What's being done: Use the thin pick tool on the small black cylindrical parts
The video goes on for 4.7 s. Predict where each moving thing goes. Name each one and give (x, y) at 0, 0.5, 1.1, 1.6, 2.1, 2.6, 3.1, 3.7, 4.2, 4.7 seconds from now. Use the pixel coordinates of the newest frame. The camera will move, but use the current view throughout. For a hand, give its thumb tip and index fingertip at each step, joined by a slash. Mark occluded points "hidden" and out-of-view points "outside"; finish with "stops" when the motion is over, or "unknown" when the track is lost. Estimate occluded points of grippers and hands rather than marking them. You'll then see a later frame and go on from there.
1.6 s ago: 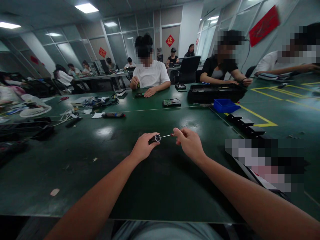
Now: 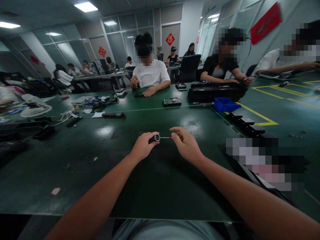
small black cylindrical housing: (155, 138) (155, 138) (157, 139) (156, 139) (156, 139) (156, 139) (157, 141) (157, 141) (149, 132) (156, 143)
left hand: (158, 142)/(160, 134) (158, 142)/(160, 134) (159, 143)/(161, 135) (159, 143)/(160, 134) (159, 143)/(160, 134) (158, 142)/(160, 134) (159, 144)/(162, 136) (159, 146)/(162, 138) (152, 133)/(152, 127) (161, 145)/(161, 142)
right hand: (173, 133)/(169, 132) (173, 131)/(173, 132) (178, 127)/(175, 131) (172, 129)/(174, 137) (174, 131)/(172, 135) (174, 131)/(172, 130) (180, 125)/(177, 130) (175, 130)/(173, 133) stops

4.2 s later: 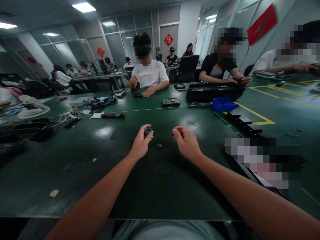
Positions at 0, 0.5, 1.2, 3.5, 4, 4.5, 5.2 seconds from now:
small black cylindrical housing: (148, 133) (155, 144) (138, 133) hidden hidden (23, 162) (30, 160)
left hand: (151, 133)/(151, 127) (160, 145)/(160, 142) (141, 126)/(142, 125) unknown

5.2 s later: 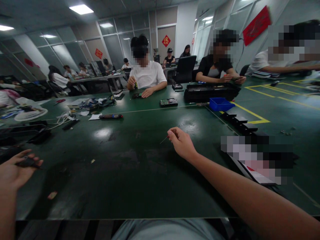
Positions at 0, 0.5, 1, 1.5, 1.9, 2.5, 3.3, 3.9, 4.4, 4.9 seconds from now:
small black cylindrical housing: (27, 163) (38, 156) (97, 129) (151, 136) (152, 140) (153, 140) (154, 140) (152, 138) (153, 139) (154, 141)
left hand: (33, 160)/(30, 154) (43, 152)/(43, 145) (97, 127)/(100, 118) (153, 136)/(155, 123) (151, 145)/(156, 133) (155, 142)/(158, 135) (156, 143)/(159, 136) (155, 142)/(157, 133) (155, 143)/(158, 136) (156, 145)/(159, 138)
right hand: (169, 132)/(168, 135) (169, 131)/(167, 135) (169, 131)/(168, 135) (169, 131)/(168, 135) (170, 131)/(169, 136) (171, 130)/(169, 130) (168, 132)/(166, 135) (172, 130)/(170, 130) (176, 125)/(173, 130) (170, 131)/(169, 133)

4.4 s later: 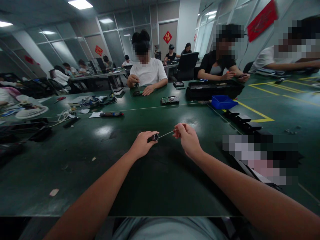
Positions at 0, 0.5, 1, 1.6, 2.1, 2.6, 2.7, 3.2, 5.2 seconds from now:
small black cylindrical housing: (154, 137) (155, 139) (149, 131) (157, 141) (150, 136) (139, 134) (134, 136) (71, 141) (38, 154)
left hand: (156, 141)/(160, 134) (157, 143)/(161, 136) (153, 134)/(152, 126) (161, 142)/(162, 139) (156, 135)/(157, 138) (144, 127)/(144, 129) (137, 128)/(139, 129) (73, 137)/(75, 135) (41, 151)/(36, 147)
right hand: (178, 123)/(175, 128) (172, 129)/(171, 131) (173, 128)/(172, 131) (173, 128)/(171, 132) stops

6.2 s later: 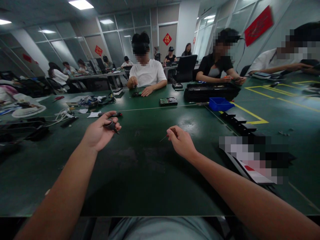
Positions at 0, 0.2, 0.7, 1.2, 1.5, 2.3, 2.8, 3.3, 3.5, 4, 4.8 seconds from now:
small black cylindrical housing: (110, 125) (135, 127) (153, 140) (149, 136) stops
left hand: (112, 121)/(115, 113) (136, 126)/(141, 117) (154, 144)/(158, 138) (152, 139)/(154, 131) (153, 140)/(156, 132) stops
right hand: (168, 130)/(167, 134) (168, 130)/(168, 134) (165, 134)/(163, 136) (173, 127)/(170, 128) (169, 129)/(167, 130) (167, 132)/(166, 133) (167, 133)/(164, 128) (167, 133)/(165, 136) (167, 133)/(165, 132) (174, 125)/(172, 131) (170, 127)/(168, 130)

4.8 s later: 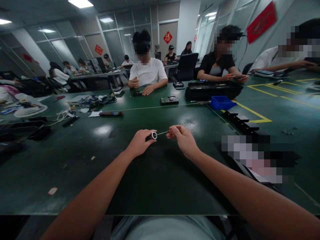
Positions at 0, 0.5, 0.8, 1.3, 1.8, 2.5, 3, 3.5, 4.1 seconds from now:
thin metal pick tool: (166, 132) (166, 133) (167, 135) (169, 131) (169, 131) (167, 133) (167, 135) (169, 134) (175, 123)
right hand: (171, 126)/(169, 129) (169, 128)/(170, 135) (171, 129)/(168, 133) (175, 124)/(172, 128) (174, 124)/(172, 128) (169, 131)/(168, 131) (171, 130)/(166, 131) (175, 122)/(174, 129) (183, 120)/(181, 121)

